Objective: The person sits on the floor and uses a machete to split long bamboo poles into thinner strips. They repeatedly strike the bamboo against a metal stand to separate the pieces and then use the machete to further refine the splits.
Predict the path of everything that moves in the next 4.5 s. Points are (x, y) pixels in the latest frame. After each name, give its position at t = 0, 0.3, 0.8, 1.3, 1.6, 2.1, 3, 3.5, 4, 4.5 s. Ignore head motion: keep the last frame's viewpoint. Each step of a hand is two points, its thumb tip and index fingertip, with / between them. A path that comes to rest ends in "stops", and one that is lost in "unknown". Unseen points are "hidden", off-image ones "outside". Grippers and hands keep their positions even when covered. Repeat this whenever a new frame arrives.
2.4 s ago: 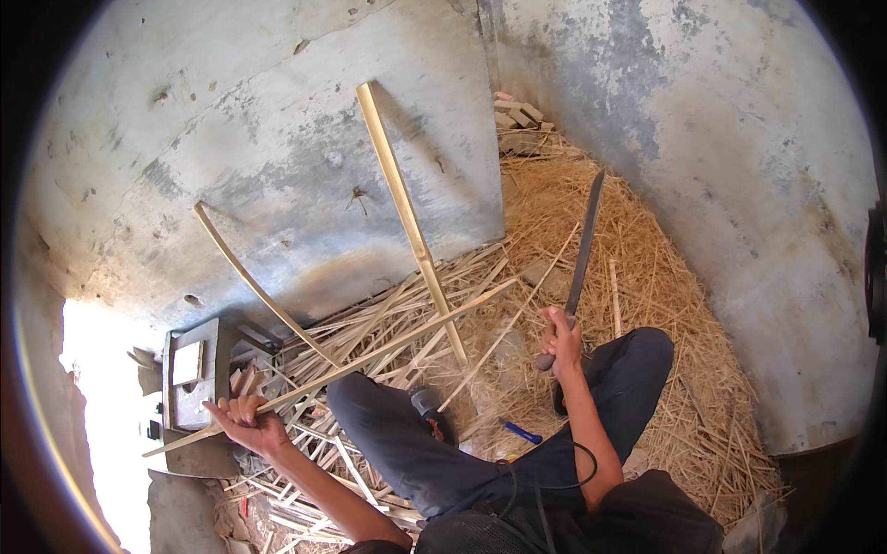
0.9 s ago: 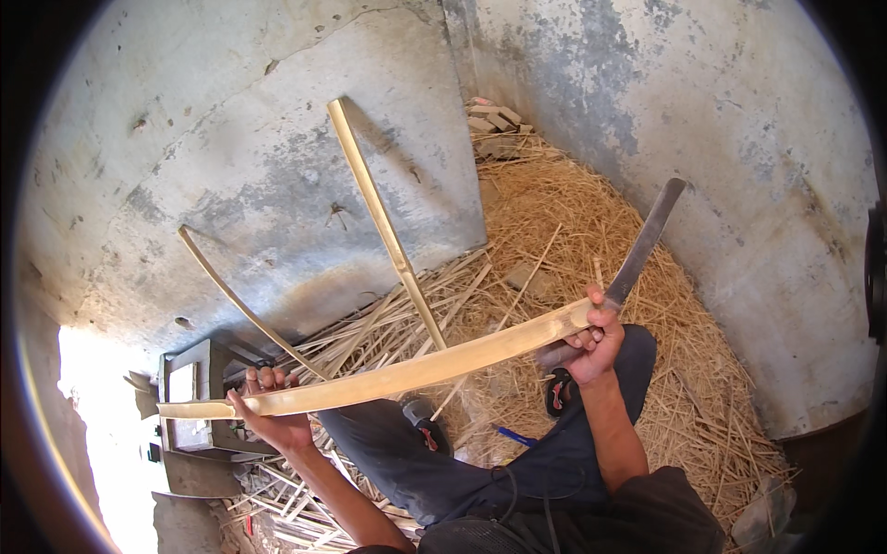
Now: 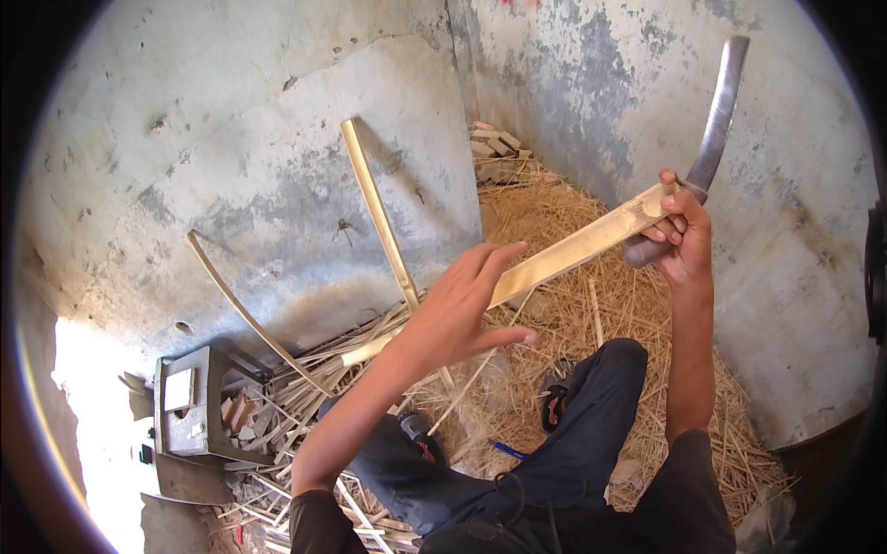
wide split bamboo slat: (520, 278) (528, 271) (494, 242) (502, 254) (517, 249) (507, 241) (502, 248) (507, 250) (497, 258) (481, 246)
machete: (704, 163) (706, 129) (662, 230) (587, 253) (560, 256) (551, 255) (537, 263) (539, 255) (514, 372) (526, 350)
left hand: (532, 327)/(522, 256) (547, 288)/(546, 243) (524, 255)/(504, 226) (529, 280)/(513, 251) (517, 255)/(511, 232) (501, 120)/(449, 102) (486, 84)/(506, 100) (499, 100)/(513, 93) (479, 99)/(498, 93) (424, 81)/(459, 104)
right hand: (669, 195)/(661, 173) (688, 143)/(654, 130) (620, 264)/(605, 247) (612, 293)/(571, 320) (592, 286)/(552, 328) (581, 284)/(552, 323) (562, 292)/(535, 330) (560, 265)/(537, 307) (519, 378)/(512, 398) (509, 380)/(512, 388)

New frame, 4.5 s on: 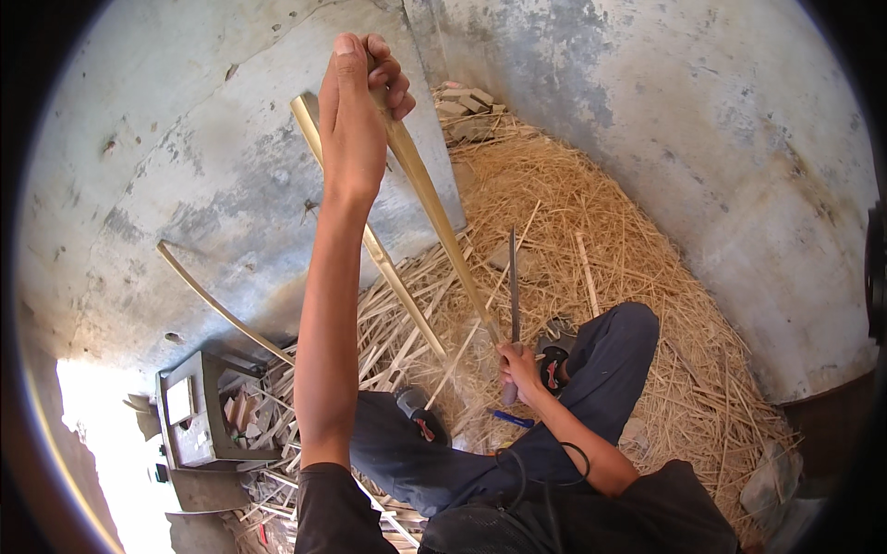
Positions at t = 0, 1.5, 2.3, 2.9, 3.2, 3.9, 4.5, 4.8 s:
wide split bamboo slat: (437, 215) (428, 224) (412, 232) (401, 239) (393, 238) (365, 245) (381, 245) (380, 248)
machete: (514, 314) (506, 320) (512, 289) (506, 286) (476, 334) (468, 338) (473, 344) (470, 318)
left hand: (344, 37)/(395, 56) (354, 73)/(374, 110) unknown
right hand: (500, 348)/(504, 356) (493, 360)/(498, 366) (487, 354)/(489, 359) (485, 355)/(493, 360) (477, 387)/(483, 386) (478, 391)/(483, 395) (482, 385)/(485, 385) (471, 378)/(480, 378)

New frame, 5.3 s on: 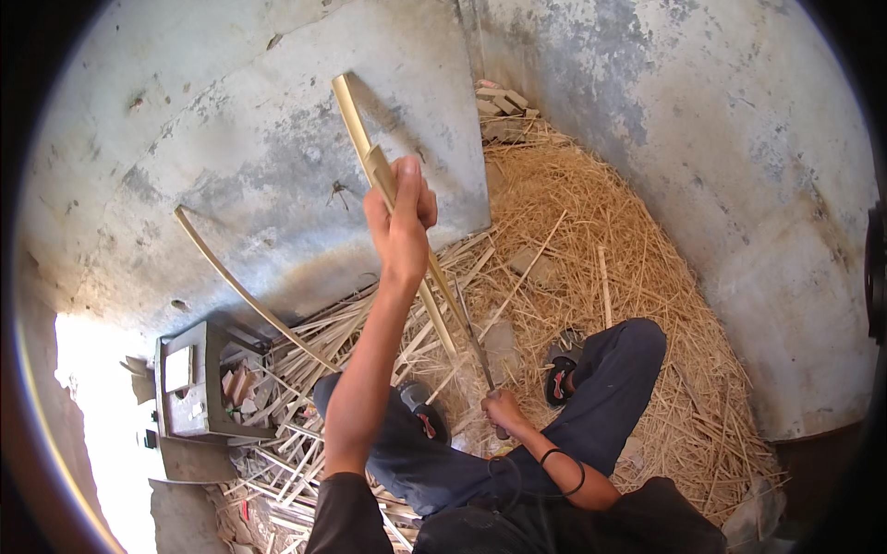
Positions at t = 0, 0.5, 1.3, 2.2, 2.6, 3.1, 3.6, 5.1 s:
wide split bamboo slat: (437, 270) (425, 266) (447, 266) (451, 251) (442, 245) (464, 247) (437, 252) (429, 255)
machete: (482, 360) (525, 321) (489, 337) (496, 337) (505, 327) (526, 305) (508, 331) (520, 255)
left hand: (410, 158)/(408, 200) (371, 132)/(381, 198) (413, 129)/(408, 185) (427, 121)/(420, 170) (405, 124)/(404, 170) (436, 116)/(432, 163) (405, 140)/(397, 193) (409, 151)/(411, 189)
right hand: (483, 405)/(488, 405) (501, 385)/(506, 385) (491, 378)/(497, 379) (494, 374)/(498, 377) (497, 384)/(502, 384) (506, 353)/(510, 360) (497, 388)/(502, 387) (488, 335)/(501, 336)

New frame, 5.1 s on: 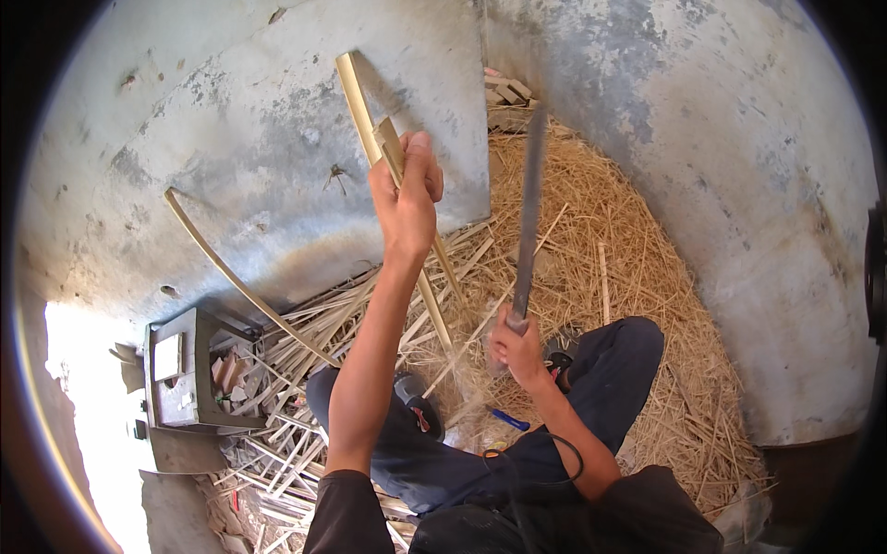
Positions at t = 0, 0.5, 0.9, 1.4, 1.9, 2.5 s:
wide split bamboo slat: (438, 249) (406, 252) (413, 251) (433, 251) (402, 255) (408, 262)
machete: (527, 249) (457, 334) (490, 302) (505, 283) (470, 344) (471, 337)
left hand: (422, 134)/(422, 176) (382, 136)/(379, 178) (395, 137)/(391, 180) (413, 135)/(413, 175) (372, 151)/(372, 193) (379, 158)/(377, 201)
right hand: (491, 332)/(504, 333) (461, 375)/(465, 378) (480, 358)/(487, 357) (495, 346)/(502, 344) (472, 379)/(475, 384) (472, 390)/(481, 388)

